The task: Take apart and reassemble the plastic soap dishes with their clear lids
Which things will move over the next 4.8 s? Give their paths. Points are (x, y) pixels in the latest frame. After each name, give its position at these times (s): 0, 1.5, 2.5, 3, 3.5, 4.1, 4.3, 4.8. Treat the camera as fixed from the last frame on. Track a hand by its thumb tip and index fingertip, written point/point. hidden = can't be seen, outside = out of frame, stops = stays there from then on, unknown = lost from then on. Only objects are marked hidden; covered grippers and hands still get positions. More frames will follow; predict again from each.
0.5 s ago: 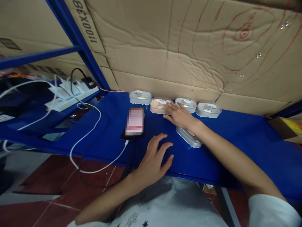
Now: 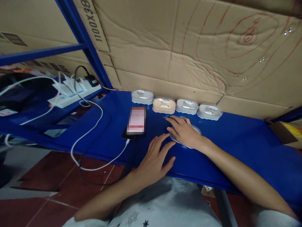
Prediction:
clear soap dish lid: (186, 134) (176, 130) (171, 123) (171, 116) stops
grey slotted soap tray: (186, 139) (176, 133) (174, 144) (172, 142) (173, 138) (171, 136) (170, 136) (167, 129)
cream soap dish base: hidden hidden (173, 144) (171, 145) (171, 154) (171, 162) (169, 161) (165, 151)
clear soap dish lid: (142, 95) (204, 125) (202, 125) stops
grey slotted soap tray: (142, 98) (203, 129) (200, 130) stops
left hand: (172, 157)/(175, 144) (173, 156)/(177, 138) (170, 156)/(173, 147) (170, 156)/(172, 151) (178, 170)/(173, 167) (177, 177)/(170, 174) (172, 171)/(169, 172) (167, 158)/(165, 162)
right hand: (169, 127)/(167, 118) (206, 137)/(208, 120) (176, 131)/(172, 120) (176, 158)/(171, 146) (177, 149)/(174, 140) (174, 150)/(170, 137) (175, 148)/(171, 137) (190, 135)/(191, 118)

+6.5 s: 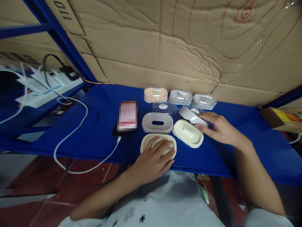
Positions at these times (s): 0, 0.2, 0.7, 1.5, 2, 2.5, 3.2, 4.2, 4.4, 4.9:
grey slotted soap tray: (158, 123) (158, 123) (158, 123) (160, 123) (159, 122) (159, 122) (159, 122) (159, 132) (158, 134) (160, 135)
cream soap dish base: (159, 146) (158, 146) (158, 145) (162, 147) (162, 147) (160, 146) (157, 140) (157, 145) (158, 135) (160, 136)
clear soap dish lid: (196, 112) (196, 112) (196, 112) (189, 113) (186, 111) stops
grey slotted soap tray: (193, 117) (188, 125) (189, 124) (189, 128) stops
cream soap dish base: (188, 134) (188, 134) (188, 134) (188, 134) (188, 134) (194, 151) stops
left hand: (172, 160)/(175, 153) (172, 159)/(175, 153) (172, 157)/(173, 147) (171, 153)/(169, 133) (168, 149)/(164, 135) (157, 159)/(156, 138) (152, 145)/(146, 125) (142, 129)/(157, 127) (143, 130)/(155, 127) (150, 131)/(156, 128)
right hand: (195, 126)/(190, 120) (189, 133)/(182, 126) (189, 133)/(183, 126) (192, 122)/(187, 111) (194, 145)/(193, 146) (181, 148)/(177, 142) (173, 161)/(167, 156) (178, 145)/(171, 138) (175, 148)/(166, 143) (166, 119)/(159, 107)

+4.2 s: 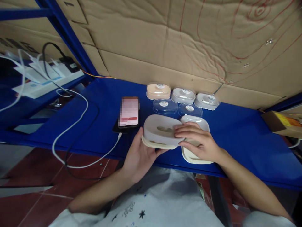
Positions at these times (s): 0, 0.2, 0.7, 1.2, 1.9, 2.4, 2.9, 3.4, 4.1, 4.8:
clear soap dish lid: (165, 106) (165, 106) (164, 107) (161, 105) (163, 128) (159, 107) stops
grey slotted soap tray: (163, 130) (161, 132) (162, 133) (162, 131) (163, 133) (159, 110) stops
cream soap dish base: (159, 144) (161, 134) (162, 134) (162, 132) hidden hidden hidden hidden hidden hidden
grey slotted soap tray: (195, 124) (195, 124) (195, 124) (195, 124) (195, 124) (195, 124) (195, 124) (195, 124) (172, 134) (169, 136)
cream soap dish base: (194, 156) (194, 156) (194, 156) (194, 156) (194, 156) (194, 156) (197, 151) (178, 141) (164, 146) (169, 137)
left hand: (144, 126)/(159, 125) (146, 128)/(158, 125) (152, 129)/(158, 126) (149, 127)/(157, 123) (145, 124)/(158, 121) (151, 127)/(160, 125) (161, 136)/(169, 131) (164, 139)/(173, 138) (154, 131)/(163, 127) (155, 129)/(162, 126)
right hand: (180, 144)/(174, 137) (177, 147)/(169, 142) (168, 117)/(162, 105) (161, 115)/(158, 98) (165, 147)/(159, 118) (160, 122)/(156, 100) (197, 169)/(192, 154) (187, 155)/(176, 146) (180, 147)/(173, 136) (190, 120)/(188, 108)

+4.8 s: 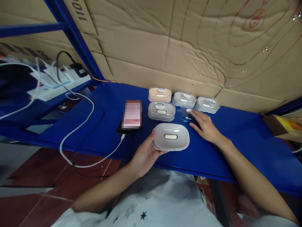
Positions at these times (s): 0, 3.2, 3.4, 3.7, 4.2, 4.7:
clear soap dish lid: (190, 115) hidden (175, 135) (173, 135) (189, 114) (184, 113)
grey slotted soap tray: (170, 137) hidden (173, 138) (172, 139) (188, 118) (183, 116)

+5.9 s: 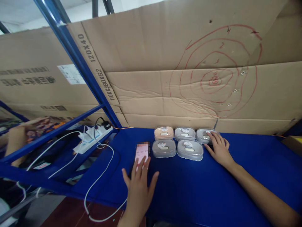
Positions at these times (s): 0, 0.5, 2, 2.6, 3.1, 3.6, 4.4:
clear soap dish lid: (164, 148) (164, 148) (164, 148) (161, 148) (182, 134) (176, 132) (176, 132)
grey slotted soap tray: (164, 151) (164, 151) (164, 151) (161, 151) (181, 137) (176, 135) (176, 135)
clear soap dish lid: (207, 135) (231, 163) (175, 173) (169, 172) (169, 172) (174, 173) (180, 179)
grey slotted soap tray: (207, 138) (230, 167) (175, 178) (169, 177) (169, 176) (175, 178) (180, 184)
clear soap dish lid: (185, 132) (185, 132) (183, 132) (194, 156) (194, 156) (194, 154) (183, 145)
grey slotted soap tray: (185, 136) (185, 136) (183, 135) (194, 160) (194, 160) (194, 158) (182, 148)
left hand: (154, 172)/(151, 158) (177, 190)/(181, 173) (176, 186)/(175, 175) (170, 183)/(169, 175) (170, 182)/(169, 173) (172, 186)/(172, 171) (176, 197)/(175, 171)
right hand: (206, 143)/(207, 133) (226, 165)/(230, 156) (187, 143)/(186, 133) (170, 153)/(164, 148) (185, 136)/(185, 129) (188, 170)/(180, 156) (179, 149)/(175, 142)

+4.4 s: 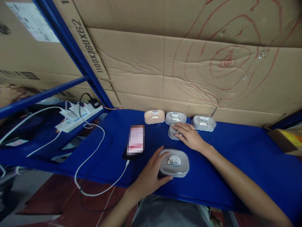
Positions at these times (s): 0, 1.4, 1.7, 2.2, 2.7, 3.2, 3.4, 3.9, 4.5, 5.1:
clear soap dish lid: (174, 161) (158, 131) stops
grey slotted soap tray: (174, 166) (171, 169) (168, 162) (165, 167) (162, 150) (161, 145) stops
cream soap dish base: hidden (171, 169) (169, 164) (164, 168) (161, 177) (160, 171) stops
clear soap dish lid: (180, 131) (184, 130) (184, 130) (184, 130) (184, 130) (195, 148) (195, 145) (187, 133) stops
grey slotted soap tray: (179, 134) (184, 134) (184, 134) (184, 134) (184, 134) (194, 152) (196, 167) (195, 167) (199, 151) (190, 149)
cream soap dish base: hidden hidden hidden hidden hidden hidden (195, 167) (195, 167) (195, 172) (193, 178)
left hand: (169, 177)/(170, 154) (168, 186)/(163, 156) (167, 175)/(155, 150) (163, 178)/(151, 153) (151, 189)/(152, 169) (179, 198)/(185, 191) (190, 199)/(195, 187) (189, 198)/(192, 192) (190, 200)/(194, 192) (155, 189)/(159, 176)
right hand: (176, 135)/(171, 127) (160, 142)/(157, 131) (174, 184)/(165, 159) (169, 185)/(161, 163) (164, 165)/(159, 144) (198, 159)/(194, 145) (197, 154)/(193, 141) (197, 179)/(189, 156) (201, 163)/(196, 152) (188, 194)/(178, 180)

